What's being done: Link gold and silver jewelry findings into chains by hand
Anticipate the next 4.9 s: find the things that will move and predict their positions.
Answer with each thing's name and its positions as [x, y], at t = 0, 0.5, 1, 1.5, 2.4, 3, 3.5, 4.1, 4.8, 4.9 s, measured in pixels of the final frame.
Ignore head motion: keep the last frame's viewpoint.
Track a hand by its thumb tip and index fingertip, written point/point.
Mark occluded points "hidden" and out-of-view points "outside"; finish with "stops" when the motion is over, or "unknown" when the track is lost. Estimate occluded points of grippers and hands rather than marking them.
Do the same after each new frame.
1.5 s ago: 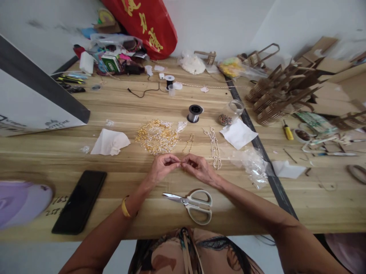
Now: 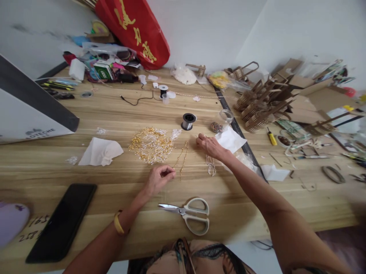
gold beaded chain strand: [184, 156] [184, 156] [183, 155] [183, 155] [184, 155] [184, 155] [184, 155] [185, 146] [181, 158] [181, 159]
right hand: [201, 143]/[199, 144] [202, 143]/[199, 145] [204, 149]/[202, 150] [205, 156]/[203, 158] [194, 174]/[193, 160] [202, 185]/[194, 176] [204, 178]/[198, 178] [164, 162]/[159, 160] [183, 141]/[184, 136] [187, 143]/[186, 138]

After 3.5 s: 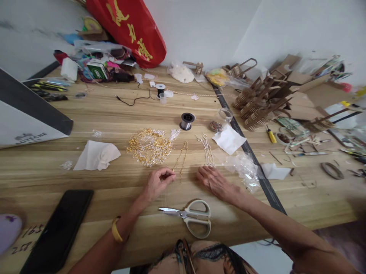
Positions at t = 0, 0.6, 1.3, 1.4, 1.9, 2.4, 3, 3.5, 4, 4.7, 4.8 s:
gold beaded chain strand: [183, 157] [185, 147] [181, 160] [181, 161] [182, 158] [182, 157] [182, 158] [182, 157] [181, 158] [181, 162] [181, 162]
right hand: [205, 179]/[198, 180] [163, 165]/[157, 164] [183, 142]/[183, 137] [186, 144]/[185, 139] [197, 161]/[192, 152] [200, 170]/[192, 165] [196, 159]/[195, 161] [190, 157]/[191, 159] [190, 156]/[190, 158] [185, 154]/[186, 154] [185, 154]/[185, 154]

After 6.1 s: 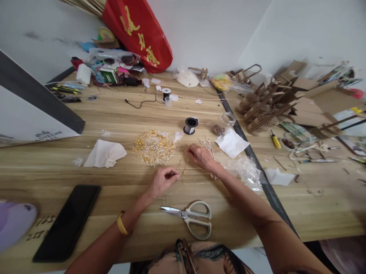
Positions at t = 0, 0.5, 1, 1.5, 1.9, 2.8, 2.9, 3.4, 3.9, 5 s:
gold beaded chain strand: [185, 161] [186, 161] [189, 154] [191, 151] [190, 156] [180, 157] [180, 157] [180, 157] [180, 157] [192, 153]
left hand: [179, 176]/[179, 178] [181, 172]/[180, 174] [187, 163]/[185, 164] [187, 158]/[186, 158] [188, 166]/[187, 167] [190, 189]/[188, 192] [190, 195]/[188, 197] [196, 229]/[195, 229] [186, 184]/[186, 187] [189, 168]/[188, 168]
right hand: [190, 153]/[189, 153] [185, 152]/[184, 153] [191, 160]/[190, 161] [191, 163]/[191, 164] [197, 147]/[190, 141] [195, 128]/[187, 119] [192, 127]/[188, 119] [186, 122]/[187, 116] [187, 179]/[175, 170] [195, 169]/[187, 159]

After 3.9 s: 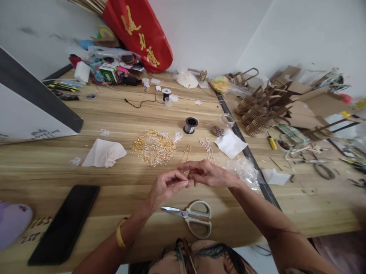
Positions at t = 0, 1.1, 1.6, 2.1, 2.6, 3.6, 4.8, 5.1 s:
gold beaded chain strand: [186, 153] [194, 152] [193, 150] [193, 148] [193, 149] stops
left hand: [189, 183]/[189, 186] [191, 167]/[189, 168] [183, 162]/[181, 163] [177, 161]/[176, 160] [180, 163]/[178, 163] [181, 167]/[180, 167] [182, 174]/[182, 174] [181, 179]/[185, 181]
right hand: [190, 178]/[177, 169] [196, 168]/[189, 159] [186, 164]/[182, 165] [182, 163]/[181, 164] [186, 162]/[185, 164] [184, 164]/[182, 165] [187, 161]/[186, 163] [188, 164]/[188, 166]

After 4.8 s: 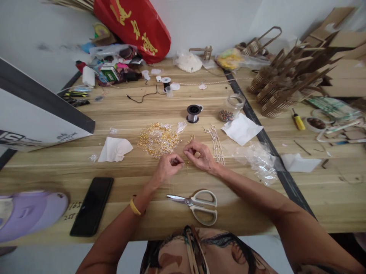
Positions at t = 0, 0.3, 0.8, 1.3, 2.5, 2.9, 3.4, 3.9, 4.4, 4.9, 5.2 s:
left hand: [183, 165]/[183, 165] [183, 169]/[187, 171] [186, 174]/[188, 177] [184, 170]/[185, 173] [180, 165]/[181, 166] [182, 166]/[181, 165] stops
right hand: [186, 152]/[186, 154] [188, 155]/[187, 157] [189, 156]/[190, 158] [189, 159]/[188, 160] [183, 163]/[183, 165] [183, 163]/[183, 164] [183, 164]/[182, 165] stops

